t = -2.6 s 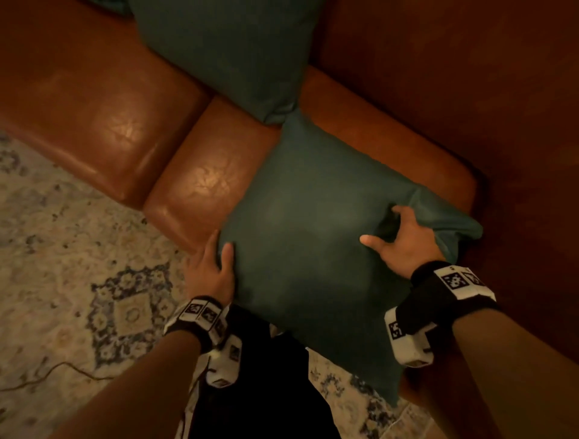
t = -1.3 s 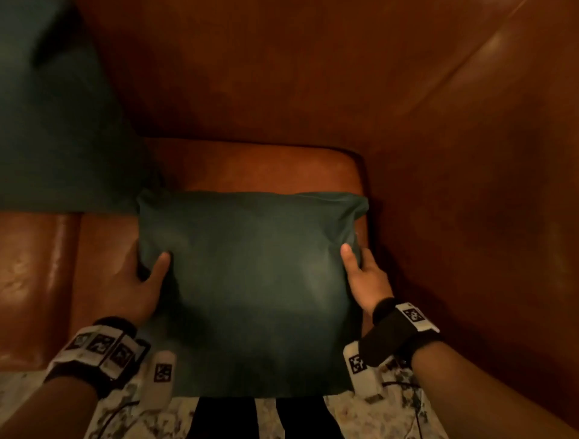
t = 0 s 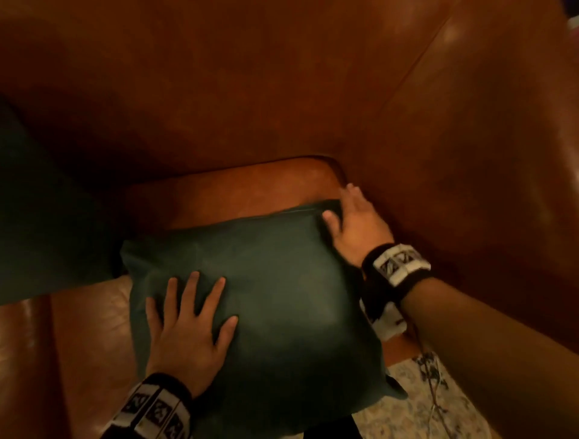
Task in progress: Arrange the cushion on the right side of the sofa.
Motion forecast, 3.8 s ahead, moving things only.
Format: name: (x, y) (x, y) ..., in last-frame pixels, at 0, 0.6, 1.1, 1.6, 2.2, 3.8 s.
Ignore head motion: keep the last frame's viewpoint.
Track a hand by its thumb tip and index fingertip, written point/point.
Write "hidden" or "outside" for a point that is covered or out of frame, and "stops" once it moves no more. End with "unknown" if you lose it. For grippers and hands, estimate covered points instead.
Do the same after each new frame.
teal square cushion: (258, 319) (260, 318) (263, 316) (266, 323) (260, 317) (257, 335)
left hand: (236, 318)/(222, 283) (255, 298)/(246, 254) (259, 297)/(246, 253) (256, 307)/(247, 260) outside (122, 322)/(204, 297)
right hand: (316, 225)/(328, 201) (318, 271)/(334, 244) (338, 351)/(365, 312) (367, 355)/(378, 327) (341, 429)/(340, 421) (329, 258)/(282, 263)

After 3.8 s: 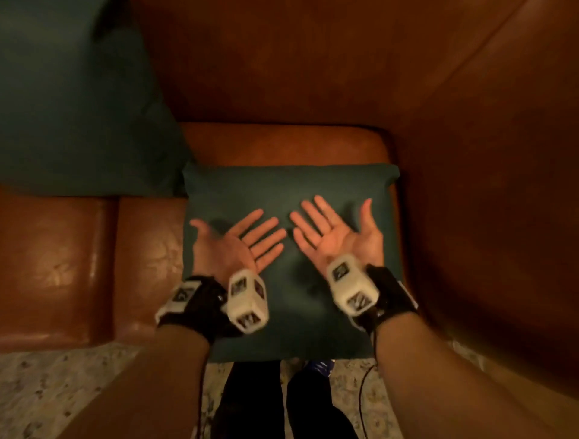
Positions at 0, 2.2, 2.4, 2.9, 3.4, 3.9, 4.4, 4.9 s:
teal square cushion: (291, 258) (326, 173) (323, 86) (319, 84) (345, 54) (336, 87) (338, 69) (326, 81)
left hand: (186, 212)/(251, 217) (116, 65)/(90, 93) outside outside/(180, 3) outside outside outside (111, 21)/(175, 6)
right hand: (373, 197)/(325, 202) (545, 105)/(554, 78) outside outside/(501, 2) outside outside outside outside

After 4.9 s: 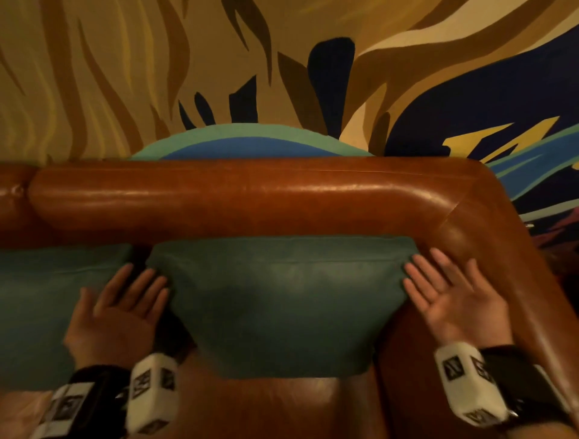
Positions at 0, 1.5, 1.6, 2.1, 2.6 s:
teal square cushion: (285, 301) (290, 283) (290, 281) (285, 299) (285, 299)
right hand: (467, 253)/(433, 248) (311, 397)/(305, 383) (344, 384)/(335, 370) (314, 348)/(303, 336) (283, 262)/(289, 232)

